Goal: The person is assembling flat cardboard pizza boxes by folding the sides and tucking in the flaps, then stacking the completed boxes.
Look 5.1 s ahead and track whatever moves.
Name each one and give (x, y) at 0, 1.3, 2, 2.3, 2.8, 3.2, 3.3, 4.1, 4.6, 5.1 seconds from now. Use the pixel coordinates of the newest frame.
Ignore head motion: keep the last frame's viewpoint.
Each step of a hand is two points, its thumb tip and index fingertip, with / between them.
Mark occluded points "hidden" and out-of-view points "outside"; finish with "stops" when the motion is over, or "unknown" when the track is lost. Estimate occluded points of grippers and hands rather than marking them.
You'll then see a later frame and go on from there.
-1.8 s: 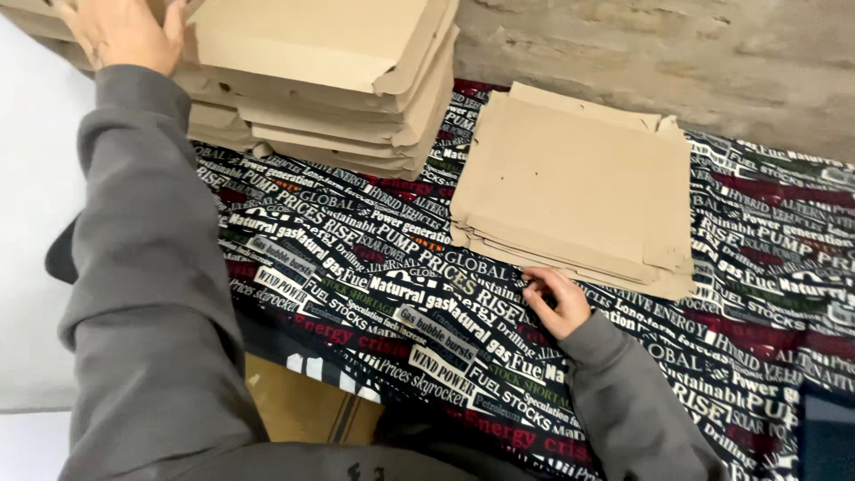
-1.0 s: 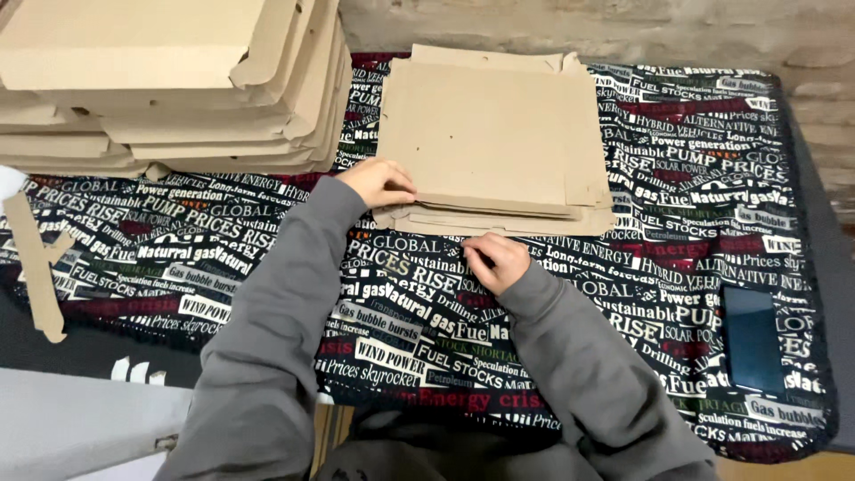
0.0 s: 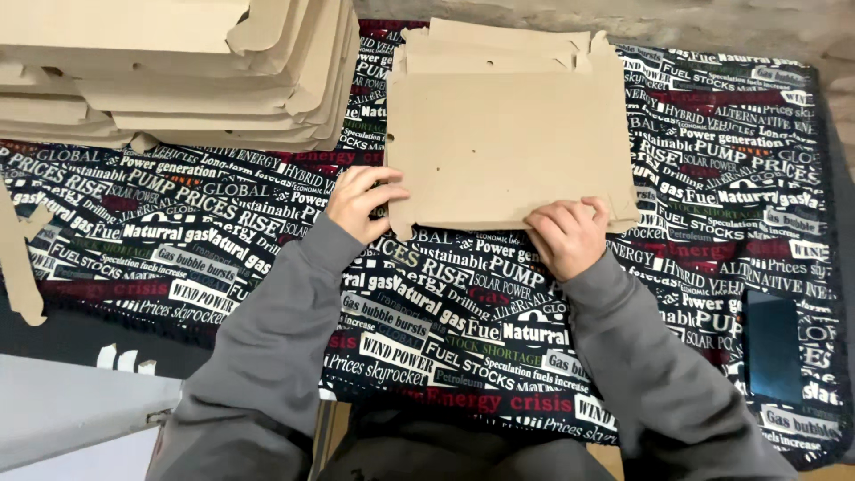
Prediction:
brown cardboard pizza box lid with small dark specks: (508, 150) (475, 236) (483, 253) (482, 261) (482, 268) (489, 273) (490, 274) (460, 178) (487, 151) (473, 59)
left hand: (395, 212)/(408, 190) (366, 191)/(366, 156) (386, 208)/(391, 168) (388, 210)/(394, 171) (393, 217)/(403, 178) (400, 231)/(409, 179) (402, 233)/(410, 180) (355, 175)/(358, 156) (394, 201)/(383, 160) (355, 126)/(312, 61)
right hand: (529, 221)/(530, 220) (617, 182)/(639, 153) (640, 176)/(648, 150) (634, 175)/(624, 158) (628, 175)/(599, 160) (631, 175)/(614, 162) (633, 172)/(613, 162) (617, 189)/(585, 177) (716, 188)/(632, 150) (722, 199)/(638, 165)

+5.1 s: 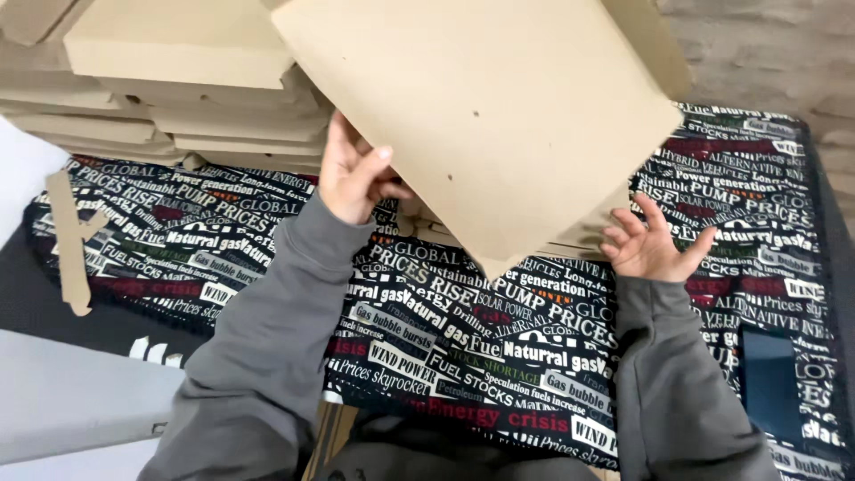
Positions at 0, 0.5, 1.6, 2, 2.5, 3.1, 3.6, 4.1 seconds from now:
brown cardboard pizza box lid with small dark specks: (488, 100) outside (242, 58) stops
brown cardboard pizza box base: (559, 114) (559, 114) (559, 114) (524, 161) (523, 157) (540, 152) (547, 147) (627, 214)
left hand: (384, 149)/(353, 96) (182, 40)/(160, 68) (401, 221)/(414, 206) (415, 192)/(424, 188) (438, 229)/(440, 227) (453, 241)/(457, 226) (434, 224)/(431, 225) (444, 253)/(446, 254)
right hand: (714, 231)/(636, 198) (663, 219)/(603, 206) (612, 227)/(585, 214) (557, 252)/(570, 223) (571, 240)/(575, 236) (559, 246)/(560, 241) (673, 210)/(659, 208) (781, 226)/(735, 187)

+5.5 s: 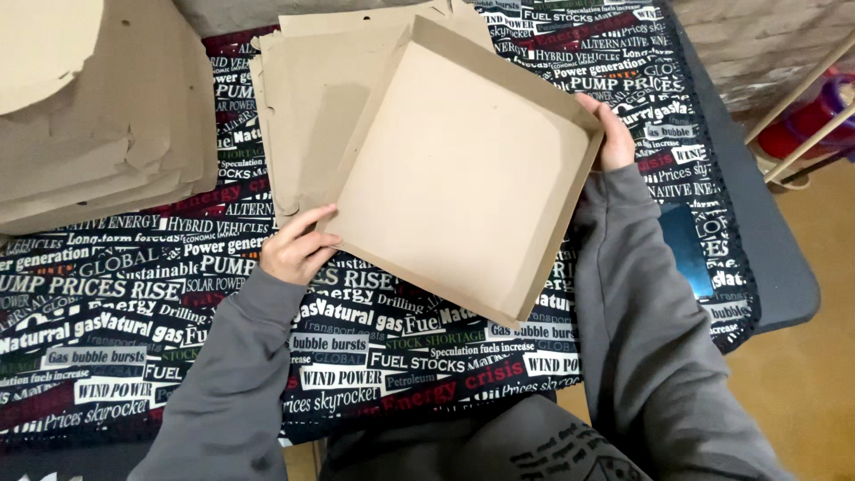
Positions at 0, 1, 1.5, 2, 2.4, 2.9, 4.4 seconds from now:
brown cardboard pizza box lid with small dark specks: (40, 47) (40, 47) outside (277, 62) (472, 45) (412, 67) (386, 115)
brown cardboard pizza box base: (465, 174) (353, 164) (353, 164) (353, 164) (353, 164) (353, 164) hidden
left hand: (338, 238)/(338, 241) (218, 148)/(172, 115) outside unknown
right hand: (607, 102)/(579, 92) (544, 127)/(536, 117) (542, 123)/(537, 112) (530, 139)/(522, 109) (553, 137)/(555, 100) (533, 106)/(532, 95) (472, 158)/(488, 132)

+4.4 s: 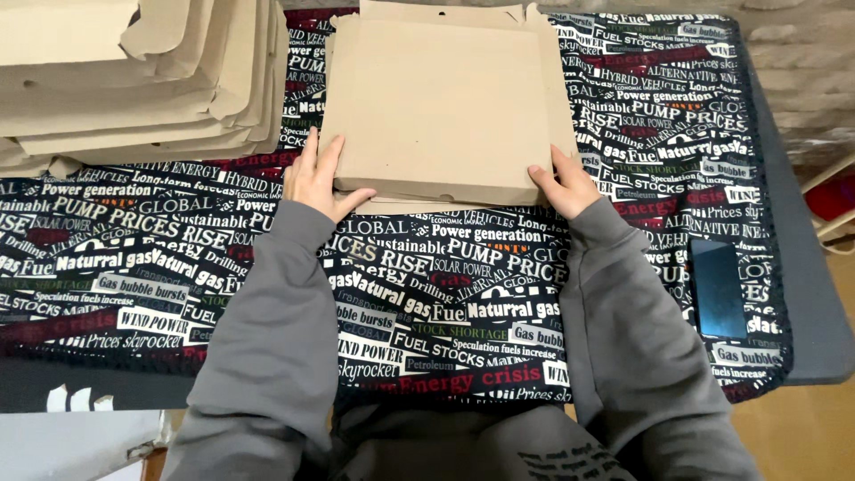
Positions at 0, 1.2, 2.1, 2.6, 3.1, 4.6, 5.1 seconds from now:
brown cardboard pizza box lid with small dark specks: (448, 107) (445, 98) (430, 101) (426, 54) outside outside hidden
left hand: (372, 194)/(341, 138) (364, 184)/(345, 135) (330, 174)/(351, 138) (229, 132)/(256, 144) outside (148, 121)/(63, 106) (341, 187)/(354, 167)
right hand: (523, 162)/(542, 141) (514, 197)/(535, 136) (513, 180)/(499, 156) (557, 161)/(545, 173) (276, 55)/(174, 69) (473, 179)/(465, 140) (495, 201)/(493, 184)

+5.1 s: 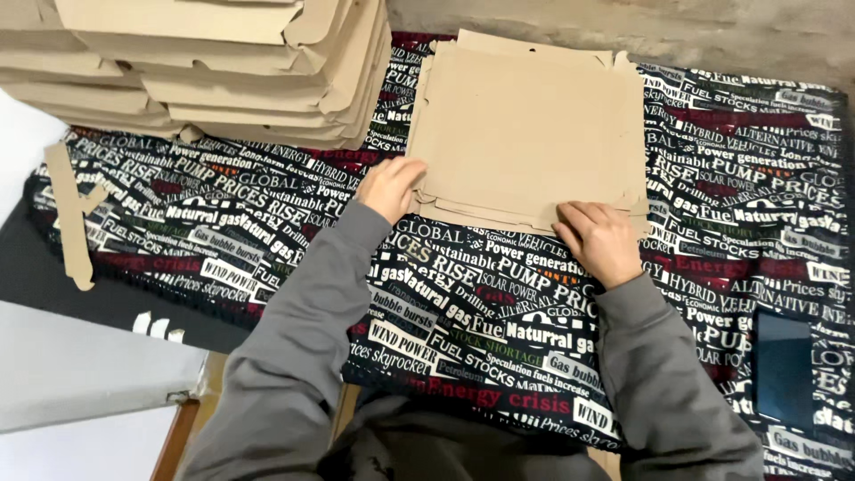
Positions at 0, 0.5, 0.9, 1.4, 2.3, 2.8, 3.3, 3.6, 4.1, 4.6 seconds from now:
brown cardboard pizza box lid: (532, 134) (525, 114) (525, 119) (544, 113) (529, 135) (543, 162) (557, 173) (557, 172) (557, 170) (555, 151)
left hand: (411, 181)/(427, 165) (419, 177)/(422, 175) (436, 183)/(437, 183) (437, 183)/(432, 167) (399, 175)/(392, 166) (399, 182)/(393, 173) (408, 191)/(404, 183) (409, 190)/(406, 183) (411, 190)/(408, 185) (420, 180)/(416, 179)
right hand: (556, 220)/(558, 203) (587, 194)/(582, 188) (570, 207)/(563, 201) (588, 203)/(581, 193) (579, 215)/(573, 207) (688, 186)/(693, 180) (708, 189)/(712, 175) (718, 187)/(704, 169) (716, 190)/(703, 182) (748, 196)/(713, 172)

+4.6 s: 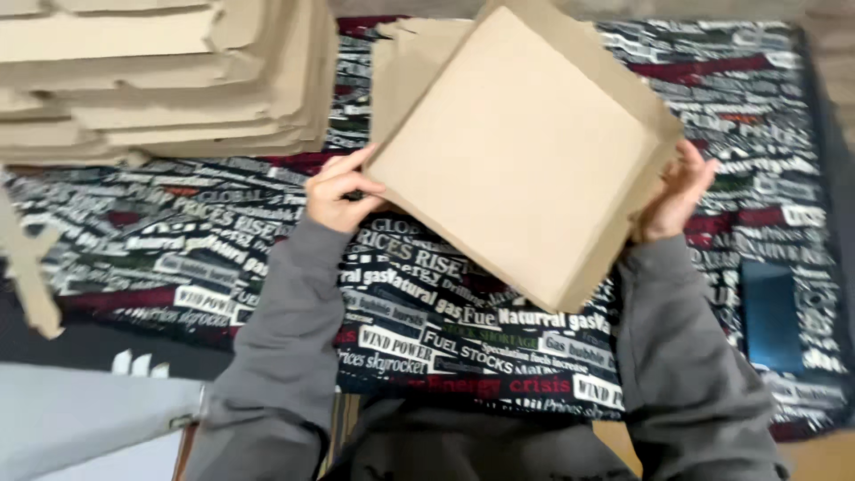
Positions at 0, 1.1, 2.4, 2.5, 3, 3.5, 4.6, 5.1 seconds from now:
brown cardboard pizza box lid: (518, 150) outside hidden hidden hidden hidden hidden hidden
brown cardboard pizza box base: (417, 64) (417, 64) (417, 64) (417, 64) (504, 105) (504, 113) (502, 108) (503, 118)
left hand: (387, 188)/(382, 189) outside (400, 183)/(403, 185) (403, 182)/(402, 180) (411, 182)/(412, 179) (417, 184)/(420, 181) (404, 172)/(400, 169) (373, 160)/(370, 155)
right hand: (718, 161)/(681, 140) (618, 167)/(622, 159) (601, 175)/(606, 165) (595, 176)/(600, 164) (570, 185)/(564, 178) (552, 195)/(550, 185) (663, 164)/(656, 158) (594, 186)/(604, 160)

